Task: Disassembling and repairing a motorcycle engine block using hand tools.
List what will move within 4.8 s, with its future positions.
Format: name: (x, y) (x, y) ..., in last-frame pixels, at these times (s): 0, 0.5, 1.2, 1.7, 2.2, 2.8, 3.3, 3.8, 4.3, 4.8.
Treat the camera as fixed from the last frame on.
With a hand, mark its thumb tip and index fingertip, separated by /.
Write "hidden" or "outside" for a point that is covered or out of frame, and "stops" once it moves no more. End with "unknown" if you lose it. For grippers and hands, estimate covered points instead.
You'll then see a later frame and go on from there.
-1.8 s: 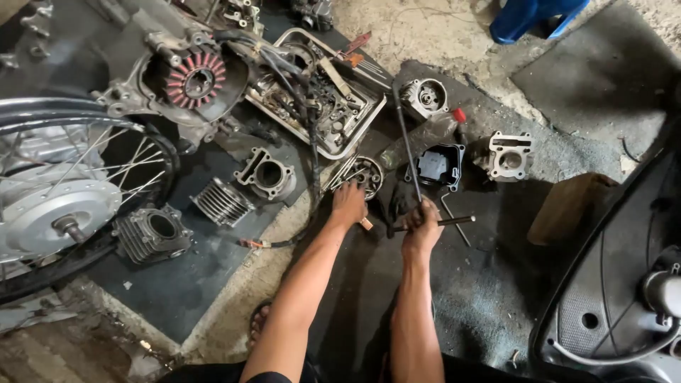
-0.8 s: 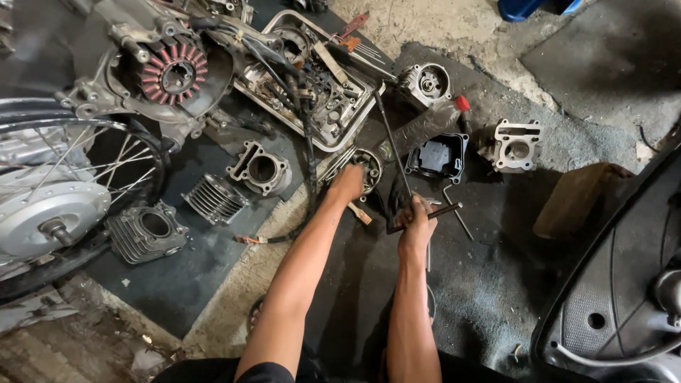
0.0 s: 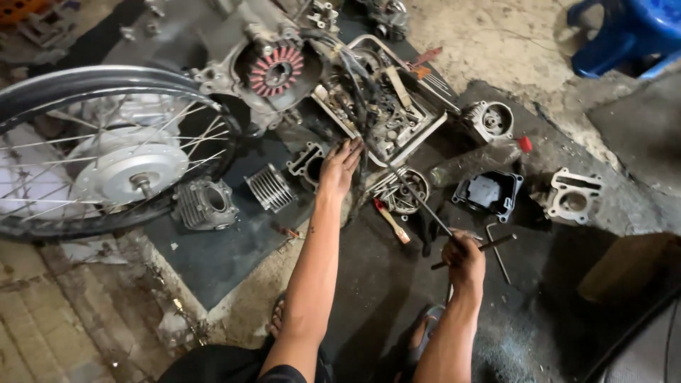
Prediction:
T-handle socket wrench: (418, 200) (399, 198) (389, 194) (355, 190) (329, 180) (329, 175) (324, 172) (305, 166) stops
long steel bolt: (350, 143) (331, 143) (318, 127) (284, 120) hidden hidden hidden hidden hidden hidden
left hand: (348, 145)/(348, 138) (337, 144)/(339, 140) (329, 135)/(330, 131) (286, 126)/(284, 128) (278, 115)/(271, 109) (271, 114)/(272, 109) (270, 114)/(269, 107) (295, 130)/(307, 127) (310, 138)/(317, 160) (309, 136)/(311, 155)
right hand: (457, 235)/(451, 232) (447, 235)/(437, 229) (434, 229)/(424, 225) (396, 227)/(387, 221) (356, 215)/(351, 205) (356, 205)/(349, 197) (352, 202)/(346, 193) (322, 197)/(316, 187) (381, 205)/(414, 184) (336, 240)/(338, 198)

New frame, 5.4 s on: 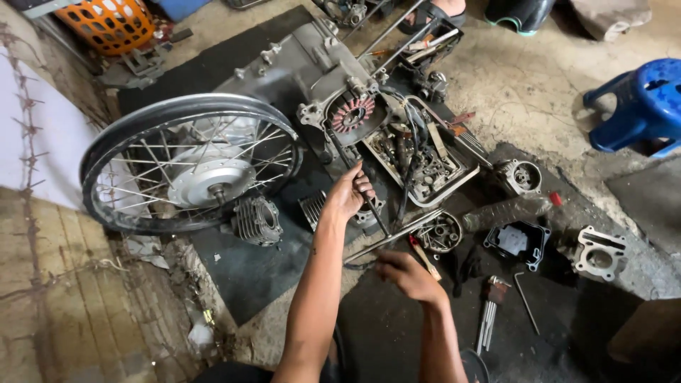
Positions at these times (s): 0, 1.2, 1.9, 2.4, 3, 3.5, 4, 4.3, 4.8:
left hand: (361, 160)/(356, 175) (355, 149)/(353, 162) (364, 167)/(359, 183) (360, 164)/(355, 177) (353, 156)/(355, 156) (352, 150)/(348, 163) (350, 148)/(347, 158) (348, 146)/(346, 157) (350, 162)/(356, 175)
right hand: (379, 270)/(372, 271) (384, 240)/(387, 228) (384, 256)/(387, 215) (402, 259)/(400, 218) (374, 278)/(365, 247) (402, 251)/(399, 213) (379, 270)/(376, 257) (369, 238)/(379, 252) (375, 221)/(370, 225)

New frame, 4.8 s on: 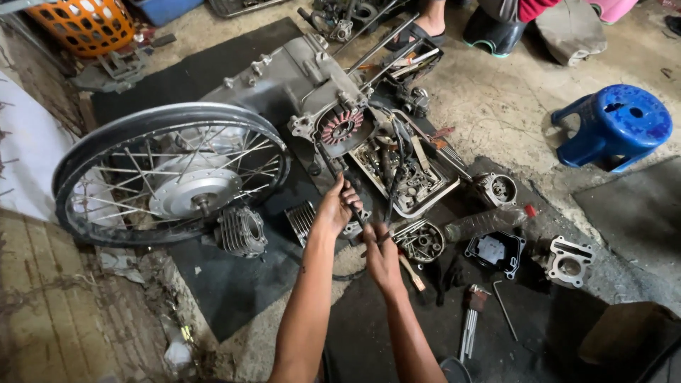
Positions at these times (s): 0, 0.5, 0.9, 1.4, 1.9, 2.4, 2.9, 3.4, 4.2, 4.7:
T-handle socket wrench: (350, 200) (351, 199) (349, 195) (391, 220) (498, 225) (490, 221) (471, 216) (430, 236) (420, 232) (410, 226)
long steel bolt: hidden hidden hidden hidden hidden hidden (416, 207) (353, 177) (356, 165) (344, 145)
left hand: (340, 171)/(347, 184) (342, 173)/(349, 185) (343, 170)/(349, 184) (389, 197)/(398, 214) (421, 243)/(416, 241) (418, 241)/(415, 245) (415, 201)/(418, 203) (361, 176)/(369, 173) (362, 165)/(376, 162) (356, 150)/(363, 149)
right hand: (366, 228)/(362, 232) (376, 220)/(372, 248) (380, 217)/(376, 243) (411, 257)/(409, 243) (521, 266)/(510, 258) (516, 266)/(507, 265) (506, 271)/(495, 264) (470, 269)/(457, 267) (460, 269)/(445, 263) (444, 263)/(433, 253)

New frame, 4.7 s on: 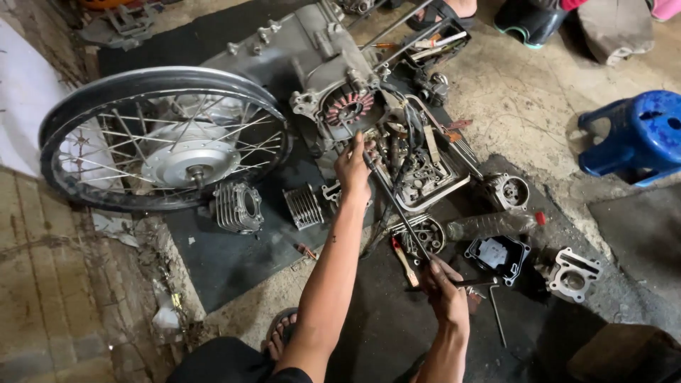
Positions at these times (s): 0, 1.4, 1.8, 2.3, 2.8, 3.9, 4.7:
T-handle socket wrench: (406, 224) (391, 181) (390, 177) (391, 177) (392, 172) (391, 161) (383, 165)
left hand: (360, 136)/(368, 136) (350, 98)/(354, 99) (348, 99)/(352, 96) (347, 99)/(350, 98) (347, 97)/(351, 96) (352, 93)/(355, 92) (383, 136)/(394, 153)
right hand: (436, 267)/(426, 254) (414, 227)/(414, 213) (414, 226)/(414, 213) (415, 226)/(414, 213) (419, 223)/(417, 211) (417, 215)/(422, 203) (419, 190)/(409, 196)

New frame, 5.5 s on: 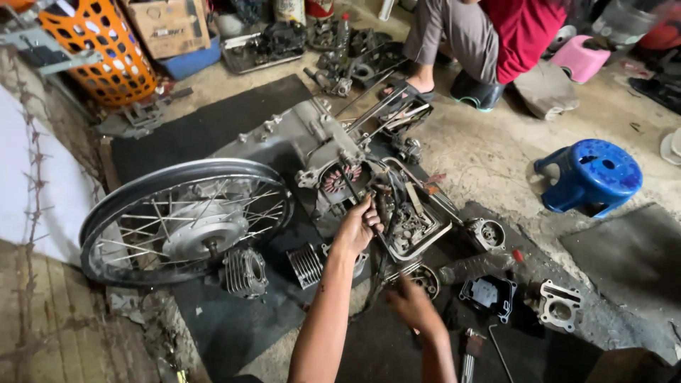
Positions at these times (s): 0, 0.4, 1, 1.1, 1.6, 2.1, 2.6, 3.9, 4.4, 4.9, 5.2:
left hand: (366, 196)/(370, 204) (363, 193)/(366, 202) (371, 197)/(371, 211) (371, 196)/(368, 212) (370, 193)/(367, 206) (368, 188)/(373, 188) (371, 185)/(374, 185) (377, 210)/(382, 205) (368, 194)/(373, 199) stops
right hand: (392, 297)/(397, 274) (388, 295)/(399, 263) (410, 270)/(420, 232) (397, 284)/(397, 277) (401, 290)/(394, 286) (378, 304)/(369, 289) (417, 284)/(422, 239) (424, 260)/(424, 238) (391, 298)/(390, 286) (396, 275)/(407, 265) (384, 254)/(382, 270)

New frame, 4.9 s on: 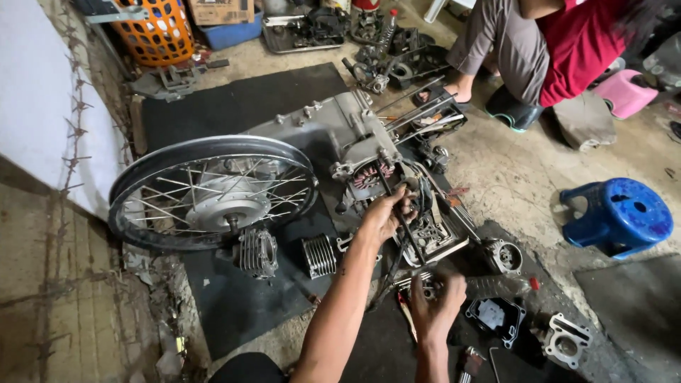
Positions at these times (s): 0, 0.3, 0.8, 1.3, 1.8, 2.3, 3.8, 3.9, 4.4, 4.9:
T-handle socket wrench: (402, 220) (397, 218) (397, 220) (406, 225) (410, 220) (420, 219) (550, 309) (546, 307) (539, 305) (533, 303)
left hand: (401, 187)/(408, 193) (398, 191)/(405, 196) (438, 237)/(468, 267) (484, 222)/(478, 260) (495, 205)/(488, 243) (500, 202)/(494, 238) (422, 297)/(421, 294) (421, 298)/(419, 300) (419, 292)/(414, 291) (422, 299)/(416, 299)
right hand: (418, 277)/(431, 270) (409, 254)/(403, 270) (405, 272)/(400, 265) (412, 272)/(407, 264) (445, 291)/(440, 283) (427, 237)/(421, 228) (580, 354)/(570, 334) (576, 352)/(567, 333) (567, 350)/(558, 333) (563, 347)/(554, 329)

